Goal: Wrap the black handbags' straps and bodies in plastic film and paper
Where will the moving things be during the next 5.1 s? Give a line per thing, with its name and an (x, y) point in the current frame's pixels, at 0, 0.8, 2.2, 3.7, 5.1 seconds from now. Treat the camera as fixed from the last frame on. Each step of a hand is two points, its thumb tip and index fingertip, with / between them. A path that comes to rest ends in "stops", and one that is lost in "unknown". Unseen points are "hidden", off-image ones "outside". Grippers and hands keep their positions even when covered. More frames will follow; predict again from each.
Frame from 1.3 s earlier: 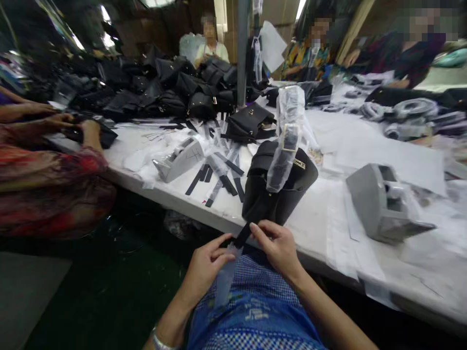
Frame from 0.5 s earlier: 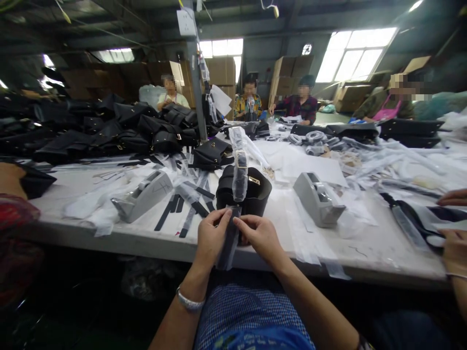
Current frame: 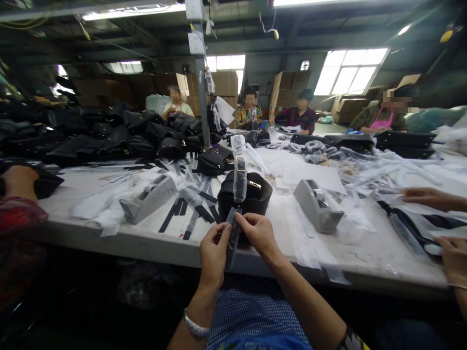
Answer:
clear plastic strap sleeve: (232, 239) (228, 244) (232, 230) (235, 236) (236, 233)
left hand: (230, 227)/(230, 225) (219, 228)/(223, 229) (237, 237)/(231, 239) (235, 238)/(238, 248) (235, 239)/(240, 253)
right hand: (236, 215)/(239, 230) (236, 217)/(242, 235) (339, 218)/(339, 226) (239, 235)/(236, 244) (248, 221)/(242, 234)

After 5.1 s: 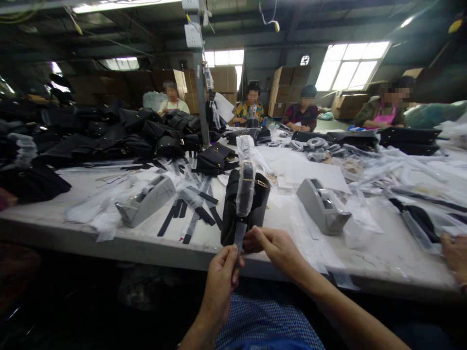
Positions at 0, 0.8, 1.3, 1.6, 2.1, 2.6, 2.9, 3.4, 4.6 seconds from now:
black handbag with wrapped handle: (245, 202) (251, 205) (256, 218) (256, 213) (258, 206) stops
clear plastic strap sleeve: hidden hidden hidden hidden (188, 196) (193, 178) (207, 225) (217, 263) (211, 296)
left hand: (237, 245)/(243, 259) (227, 227)/(214, 206) (240, 240)/(238, 239) (243, 247)/(249, 253) (192, 183)/(189, 180) (195, 169)/(194, 171) (213, 214)/(212, 216) (223, 244)/(223, 245) (220, 280)/(216, 277)
right hand: (251, 226)/(244, 238) (266, 106)/(262, 121) (268, 225)/(269, 234) (237, 247)/(238, 261) (238, 231)/(240, 247) (240, 238)/(232, 241) (240, 234)/(231, 235) (237, 239)/(233, 248) (235, 230)/(229, 237)

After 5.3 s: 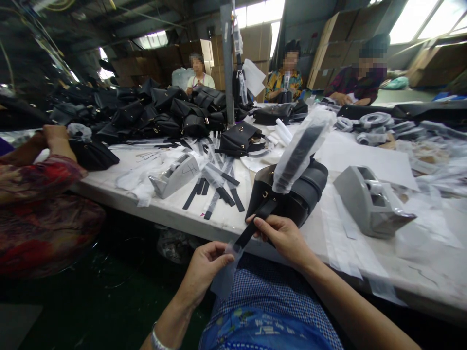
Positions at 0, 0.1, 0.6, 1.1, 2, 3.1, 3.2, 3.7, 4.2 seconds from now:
black handbag with wrapped handle: (287, 193) (287, 193) (290, 194) (285, 192) (282, 193) (285, 200) stops
clear plastic strap sleeve: (226, 271) (229, 265) (261, 229) (259, 226) (262, 221) stops
left hand: (236, 257)/(233, 253) (238, 246)/(238, 245) (272, 207)/(271, 210) (260, 209)/(261, 211) (261, 227)/(270, 221) (263, 227)/(256, 222) stops
right hand: (253, 220)/(251, 231) (253, 221)/(256, 238) (277, 219)/(270, 226) (268, 204)/(267, 217) (262, 204)/(269, 226) (402, 199)/(400, 197) (399, 197)/(396, 206) (425, 217)/(413, 223) (407, 223)/(405, 231)

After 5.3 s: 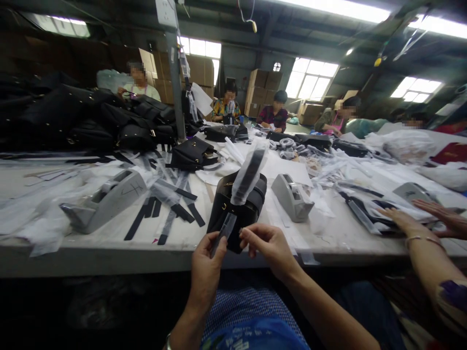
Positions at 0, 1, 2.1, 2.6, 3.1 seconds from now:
black handbag with wrapped handle: (238, 206) (240, 203) (249, 201) (277, 163) (302, 130)
clear plastic strap sleeve: (225, 231) (228, 235) (232, 232) (243, 175) (251, 134)
left hand: (226, 237)/(225, 234) (228, 238)/(230, 251) unknown
right hand: (241, 230)/(241, 238) (227, 232)/(222, 235) (232, 224)/(219, 235) (305, 187)/(296, 185) (325, 153)/(329, 162)

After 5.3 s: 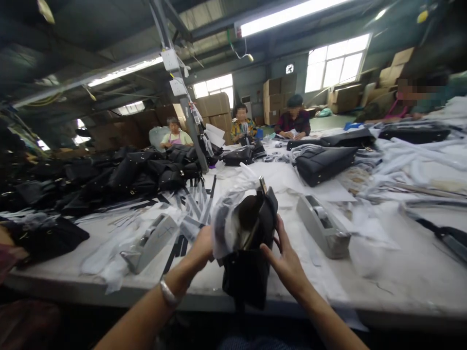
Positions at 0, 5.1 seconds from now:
black handbag with open flap: (250, 248) (264, 250)
left hand: (230, 229)/(228, 227) (206, 274)/(204, 266)
right hand: (262, 242)/(278, 215) (248, 321)/(246, 343)

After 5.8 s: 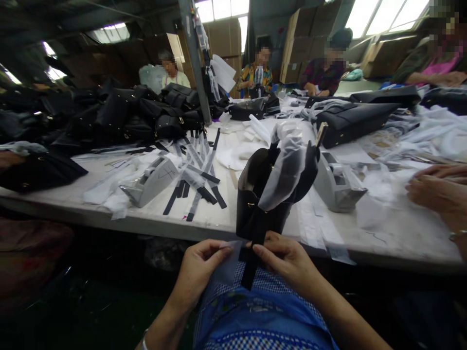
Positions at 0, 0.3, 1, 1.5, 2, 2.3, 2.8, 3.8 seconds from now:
black handbag with open flap: (274, 193) (277, 189) (271, 190) (275, 184) (272, 184) (273, 185) (268, 188) (263, 196)
clear plastic strap sleeve: (228, 265) (219, 287) (231, 269) (251, 241) (252, 238) (255, 235) (249, 246) (250, 235)
left hand: (232, 250)/(230, 249) (227, 270)/(221, 269) (239, 247)/(239, 247) (254, 213)/(252, 212) (252, 236)/(255, 230) (250, 244)/(260, 229) (241, 236)/(246, 233) (252, 241)/(247, 236)
right hand: (254, 247)/(264, 270) (252, 242)/(255, 263) (249, 239)/(256, 258) (260, 221)/(260, 232) (257, 216)/(263, 238) (259, 219)/(261, 242) (259, 219)/(268, 244) (366, 172)/(356, 179)

